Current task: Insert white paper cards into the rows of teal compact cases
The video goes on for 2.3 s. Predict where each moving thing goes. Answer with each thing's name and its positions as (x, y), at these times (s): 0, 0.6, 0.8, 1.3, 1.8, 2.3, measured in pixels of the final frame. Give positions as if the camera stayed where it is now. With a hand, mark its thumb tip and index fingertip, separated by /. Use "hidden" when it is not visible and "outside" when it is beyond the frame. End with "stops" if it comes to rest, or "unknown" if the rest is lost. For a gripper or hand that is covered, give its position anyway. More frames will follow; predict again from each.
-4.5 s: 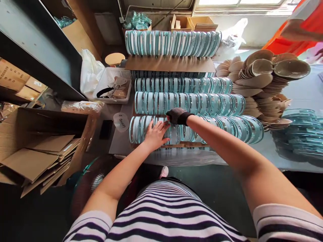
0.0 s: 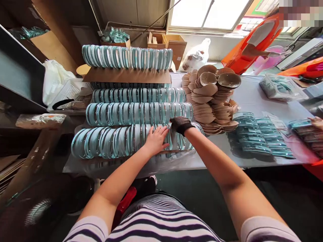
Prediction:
left hand: (168, 143)/(168, 130) (168, 144)/(167, 131) (167, 143)/(167, 131) (174, 141)/(173, 129) (182, 142)/(180, 128) (182, 142)/(181, 129)
right hand: (172, 127)/(171, 124) (170, 127)/(166, 125) (172, 134)/(170, 133) (182, 143)/(179, 139) (182, 128)/(180, 127) (184, 153)/(183, 153)

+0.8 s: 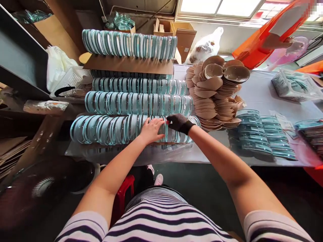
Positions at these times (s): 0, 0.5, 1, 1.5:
left hand: (164, 134)/(165, 122) (170, 132)/(171, 121) (179, 134)/(178, 120) (179, 134)/(178, 121)
right hand: (169, 125)/(167, 125) (179, 135)/(176, 131) (180, 120)/(178, 120) (180, 146)/(179, 145)

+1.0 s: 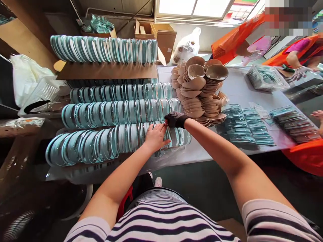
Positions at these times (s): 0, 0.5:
right hand: (169, 124)/(168, 124) (173, 150)/(172, 149)

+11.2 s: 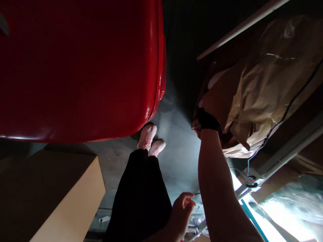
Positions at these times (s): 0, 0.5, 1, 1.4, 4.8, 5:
left hand: (191, 204)/(194, 197) (192, 199)/(191, 189) unknown

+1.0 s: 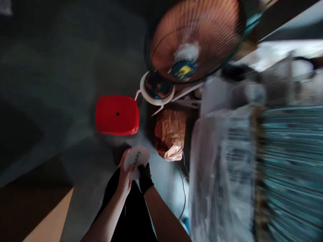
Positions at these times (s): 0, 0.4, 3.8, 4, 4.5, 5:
stack of white Sbeauty paper cards: (136, 161) (175, 216) (300, 84) outside hidden hidden
left hand: (133, 162)/(129, 155) (163, 195)/(173, 156) (293, 98)/(309, 69) outside unknown
right hand: (137, 162)/(140, 159) outside/(202, 183) unknown

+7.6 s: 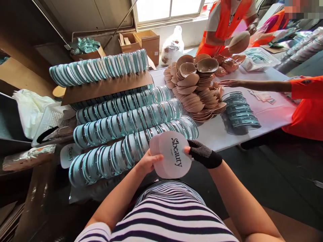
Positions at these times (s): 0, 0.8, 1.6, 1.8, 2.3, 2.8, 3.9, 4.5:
stack of white Sbeauty paper cards: (170, 155) (170, 115) (184, 110) (185, 110) (183, 112) (171, 112) (171, 114) (165, 121)
white Sbeauty paper card: hidden (219, 134) (190, 131) hidden hidden hidden hidden hidden
white Sbeauty paper card: hidden hidden hidden hidden (188, 108) (205, 138) hidden hidden
left hand: (164, 154)/(166, 146) (168, 119)/(165, 115) (181, 112)/(178, 107) (182, 112)/(179, 107) (183, 114)/(176, 109) (169, 115)/(165, 111) (170, 117)/(165, 112) (164, 122)/(159, 117)
right hand: (180, 145)/(174, 143) (225, 139)/(223, 141) (194, 134)/(193, 137) (191, 136)/(187, 135) (204, 112)/(204, 105) (214, 142)/(213, 140) (182, 138)/(180, 140) (193, 125)/(192, 122)

